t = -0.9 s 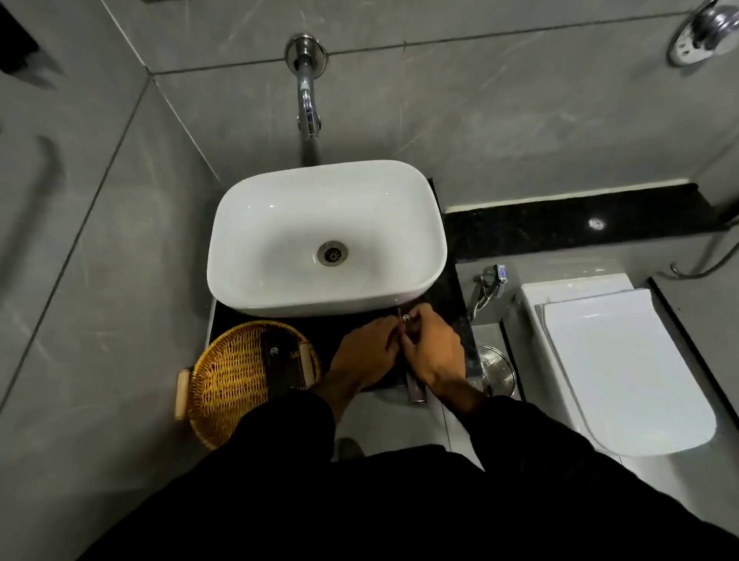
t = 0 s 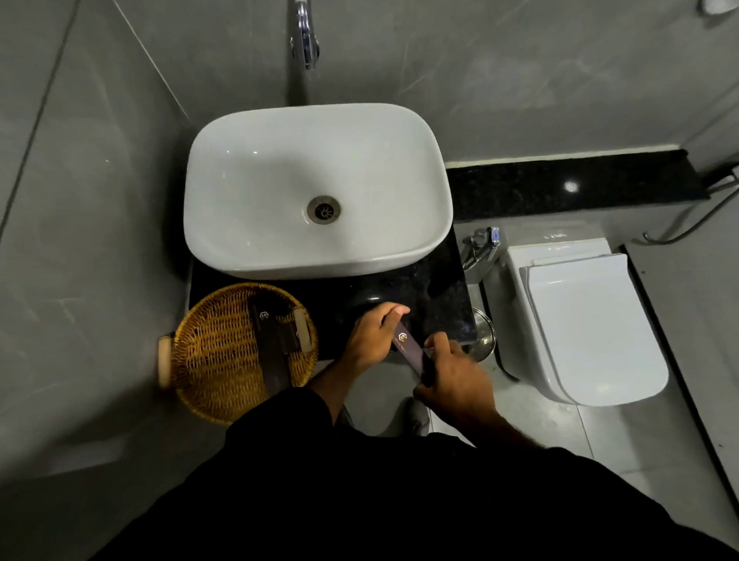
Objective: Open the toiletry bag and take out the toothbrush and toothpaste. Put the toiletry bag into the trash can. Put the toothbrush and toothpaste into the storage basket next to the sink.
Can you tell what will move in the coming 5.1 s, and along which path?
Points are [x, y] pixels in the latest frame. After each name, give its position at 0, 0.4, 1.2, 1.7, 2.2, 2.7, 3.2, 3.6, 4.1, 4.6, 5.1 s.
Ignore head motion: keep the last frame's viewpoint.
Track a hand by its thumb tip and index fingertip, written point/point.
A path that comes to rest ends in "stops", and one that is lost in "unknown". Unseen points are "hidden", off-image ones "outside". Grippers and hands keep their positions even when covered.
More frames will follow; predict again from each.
long dark brown toiletry box: [415, 355] [428, 368] [467, 391] [473, 403] [490, 407] [531, 416] [505, 413] [520, 339] [458, 344] stops
white toothbrush: hidden hidden hidden hidden [407, 391] [422, 385] [446, 390] [467, 394] [507, 404] [516, 410] [366, 364]
small red toothpaste tube: hidden hidden hidden hidden [419, 385] [401, 380] [430, 380] [458, 381] [491, 381] [493, 362] [372, 335]
left hand: [397, 309]/[406, 310] [397, 317]/[408, 321] [429, 336]/[434, 374] [440, 350]/[433, 389] [439, 367]/[423, 396] [406, 363]/[396, 391] [433, 362]/[424, 389] [463, 354]/[461, 385] [491, 350]/[485, 377] [496, 329]/[488, 354] [365, 350]/[377, 353]
right hand: [414, 392]/[428, 351] [430, 403]/[441, 365] [464, 400]/[461, 380] [460, 406]/[464, 392] [488, 412]/[483, 399] [537, 450]/[520, 398] [525, 421]/[531, 411] [545, 347]/[571, 344] [528, 333]/[528, 333] [494, 362]/[478, 393] [373, 340]/[361, 372]

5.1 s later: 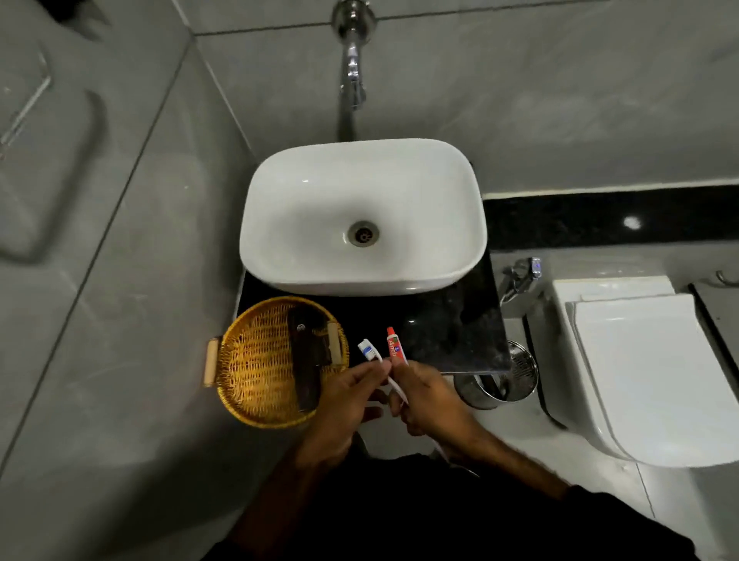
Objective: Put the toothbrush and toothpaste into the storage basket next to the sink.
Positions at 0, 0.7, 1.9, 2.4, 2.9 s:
white toothbrush: [388, 377] [273, 377] [262, 370] [261, 370] [266, 329]
small red toothpaste tube: [396, 349] [283, 367] [271, 361] [269, 363] hidden
left hand: [389, 364]/[400, 368] [276, 351]/[276, 355] [267, 346]/[264, 350] [264, 347]/[260, 346] [281, 325]/[271, 317]
right hand: [396, 354]/[384, 386] [288, 374]/[295, 361] [277, 374]/[290, 368] [270, 380]/[281, 383] [306, 361]/[316, 358]

